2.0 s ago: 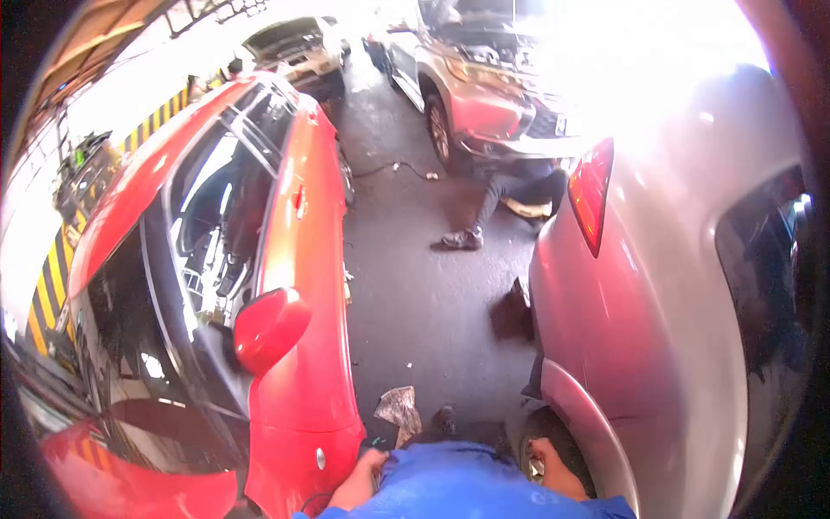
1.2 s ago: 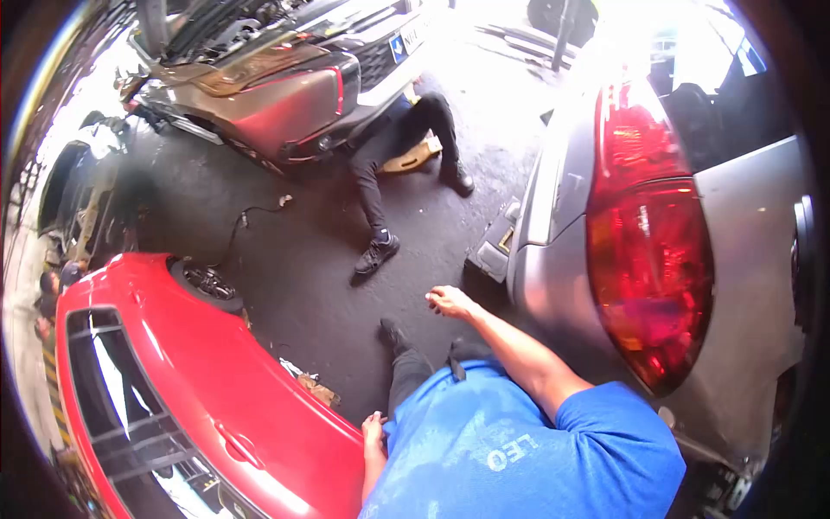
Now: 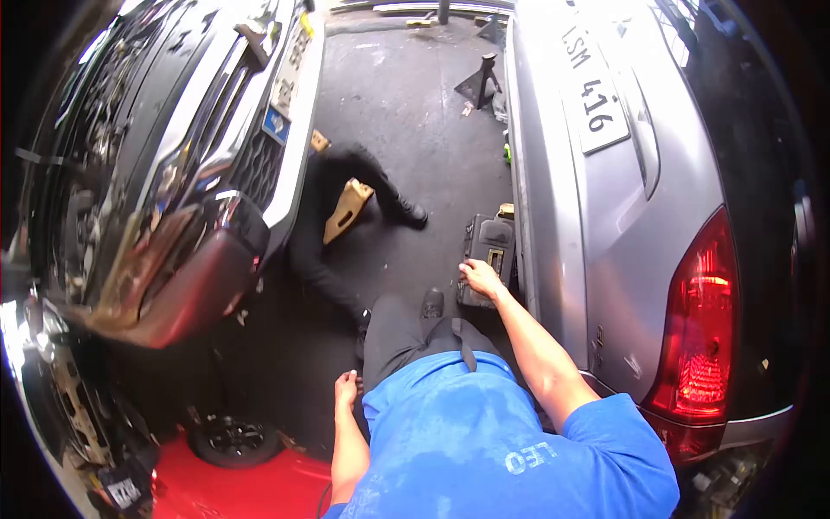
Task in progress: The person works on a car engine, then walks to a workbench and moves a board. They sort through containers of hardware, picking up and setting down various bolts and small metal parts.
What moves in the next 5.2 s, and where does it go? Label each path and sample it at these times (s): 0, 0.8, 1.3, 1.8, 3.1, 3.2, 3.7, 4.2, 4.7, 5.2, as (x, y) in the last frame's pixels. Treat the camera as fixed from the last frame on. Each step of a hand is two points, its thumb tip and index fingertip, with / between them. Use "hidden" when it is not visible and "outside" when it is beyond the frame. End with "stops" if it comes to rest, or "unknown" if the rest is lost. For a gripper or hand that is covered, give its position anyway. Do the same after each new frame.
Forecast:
left hand: (353, 370)/(355, 372) (357, 136)/(354, 145) (343, 57)/(346, 65) (365, 47)/(369, 54) (377, 55)/(381, 61) (379, 56)/(382, 62) (378, 56)/(382, 66) (370, 58)/(374, 65) (453, 109)/(458, 112) (443, 140)/(444, 141)
right hand: (459, 267)/(459, 271) (472, 80)/(474, 87) (425, 23)/(429, 29) outside (402, 11)/(404, 15) (400, 11)/(401, 15) (397, 9)/(400, 14) (400, 10)/(403, 14) (350, 30)/(354, 35) (371, 105)/(376, 108)

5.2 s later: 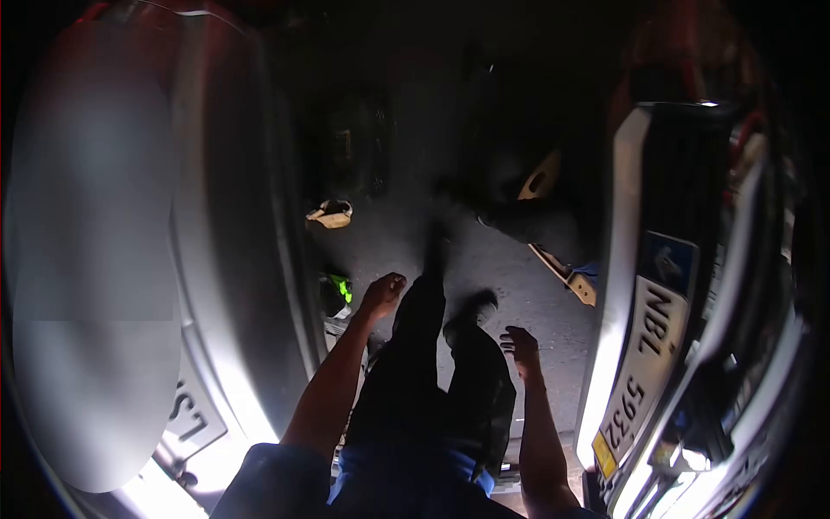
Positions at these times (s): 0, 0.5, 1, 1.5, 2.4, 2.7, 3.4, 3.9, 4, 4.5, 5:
grey toolbox with yellow handle: (344, 143) (344, 143) (344, 143) (346, 152) (356, 155) (356, 154) (355, 149) stops
small metal bolt: hidden (453, 257) (467, 223) (474, 223) (472, 222) (471, 223) (469, 222) (466, 226) (464, 226) hidden hidden
left hand: (402, 281)/(402, 281) (391, 180)/(381, 175) (375, 155)/(354, 143) (369, 161)/(359, 149) (359, 162)/(335, 146) (355, 161)/(332, 144) unknown
right hand: (513, 331)/(506, 328) (450, 257)/(450, 256) (463, 225)/(463, 222) (467, 223)/(469, 221) (467, 222)/(469, 223) (467, 224)/(467, 223) (465, 218)/(467, 220) (462, 227)/(466, 225) (461, 229)/(465, 227) (476, 251)/(479, 242) (525, 276)/(525, 278)

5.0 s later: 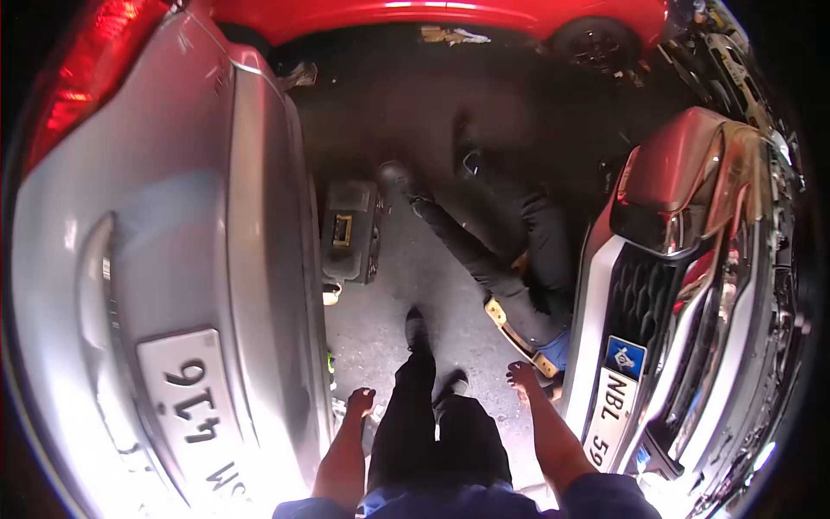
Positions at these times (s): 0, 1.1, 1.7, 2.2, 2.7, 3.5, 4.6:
small metal bolt: hidden (406, 293) (390, 273) (393, 267) (392, 264) (389, 261) (387, 267)
left hand: (376, 388)/(372, 389) (381, 234)/(357, 214) (358, 192)/(350, 176) (367, 181)/(351, 174) (365, 182)/(351, 176) (365, 182)/(354, 177) (330, 268)/(338, 277)
right hand: (505, 365)/(504, 366) (403, 295)/(403, 296) (386, 272)/(387, 276) (390, 264)/(389, 269) (388, 262)/(388, 267) (385, 258)/(387, 264) (383, 265)/(382, 270)

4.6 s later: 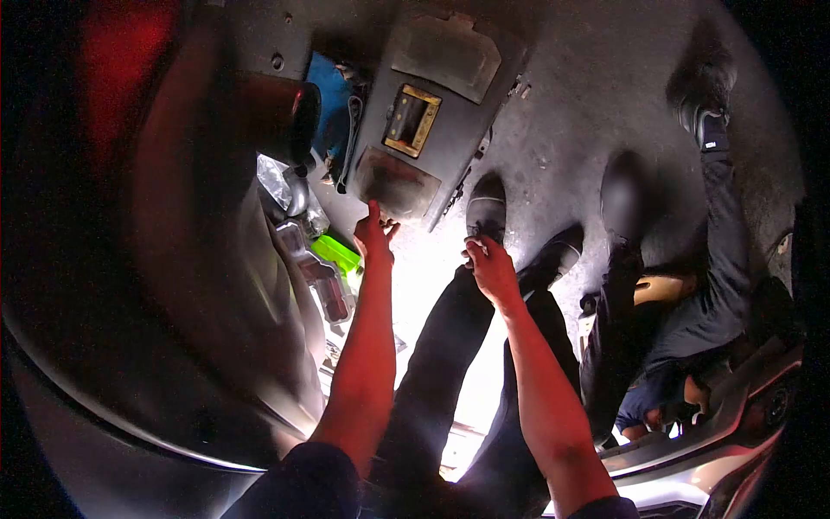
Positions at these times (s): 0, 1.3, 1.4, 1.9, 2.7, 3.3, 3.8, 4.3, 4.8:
grey toolbox with yellow handle: (428, 117) (428, 117) (428, 117) (428, 117) (428, 117) (435, 116) (435, 124) (433, 114) (437, 98)
small metal bolt: (477, 245) (473, 244) (474, 242) (481, 239) (502, 220) (499, 218) (501, 227) (492, 230) (515, 240)
left hand: (367, 199)/(382, 213) (383, 198)/(398, 219) (380, 196)/(394, 211) (376, 188)/(369, 192) (469, 31)/(478, 13) (464, 41)/(466, 11) (424, 127)/(405, 107) (495, 66)/(456, 24) (517, 53)/(484, 8)
right hand: (472, 241)/(466, 240) (467, 239)/(461, 238) (469, 237)/(462, 236) (474, 236)/(470, 236) (496, 217)/(490, 214) (495, 213)/(487, 212) (492, 221)/(484, 222) (484, 225)/(477, 227) (510, 237)/(511, 236)

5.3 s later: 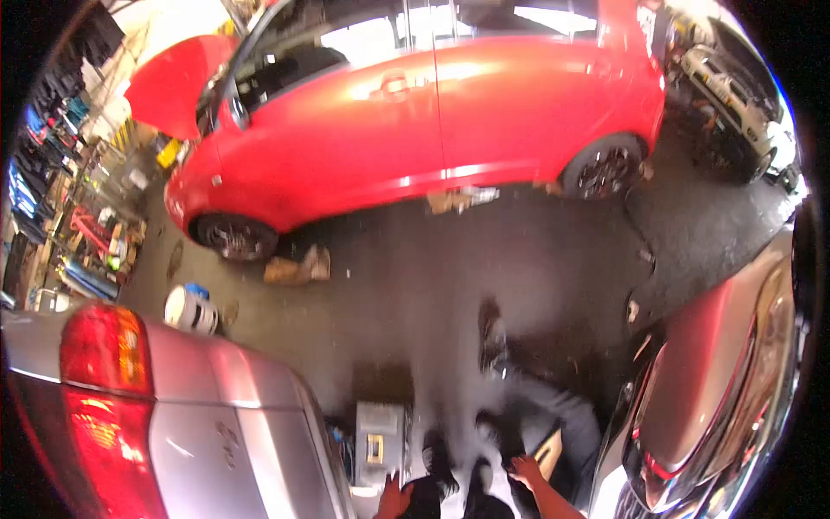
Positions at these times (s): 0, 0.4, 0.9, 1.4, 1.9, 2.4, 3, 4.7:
left hand: (414, 483)/(395, 466) (380, 395)/(373, 393) (302, 270)/(307, 280) (238, 307)/(246, 309) (173, 308)/(179, 311) (161, 296)/(163, 299) (143, 273)/(145, 277) (176, 144)/(175, 147)
right hand: (507, 473)/(509, 463) (501, 415)/(505, 405) (398, 259)/(403, 265) (241, 221)/(248, 223) (224, 234)/(230, 236) (165, 224)/(171, 225) (151, 212)/(153, 215) (193, 140)/(194, 143)

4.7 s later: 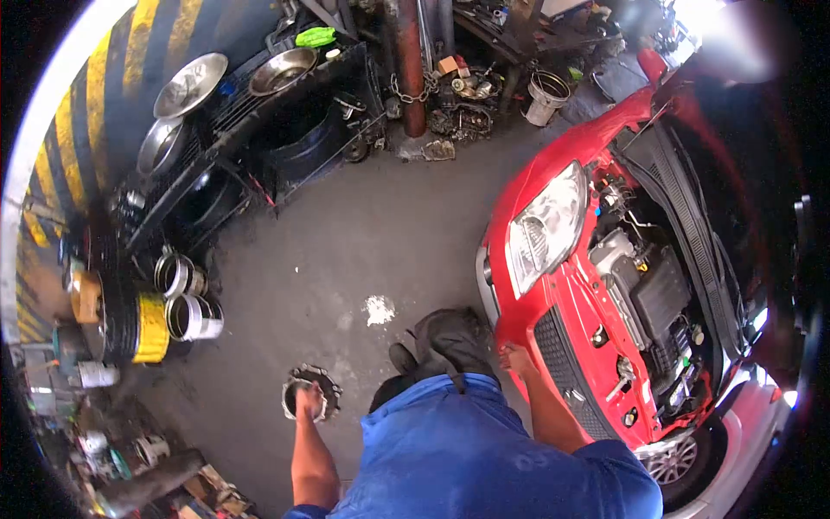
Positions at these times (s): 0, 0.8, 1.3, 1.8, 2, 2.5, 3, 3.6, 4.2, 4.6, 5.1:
left hand: (320, 382)/(319, 390) (374, 229)/(371, 227) (384, 110)/(384, 118) (432, 77)/(428, 83) (454, 78)/(451, 85) (490, 69)/(486, 75) (540, 60)/(535, 65) (565, 65)/(559, 68) (583, 55)/(577, 58) (596, 40)/(593, 42) (583, 37)/(580, 40)
right hand: (498, 353)/(497, 356) (509, 139)/(509, 147) (509, 146)/(506, 150) (531, 128)/(529, 131) (550, 115)/(548, 118) (576, 95)/(574, 99) (604, 86)/(602, 90) (619, 96)/(617, 99) (628, 91)/(628, 97) (623, 99)/(622, 103) (637, 70)/(635, 72)

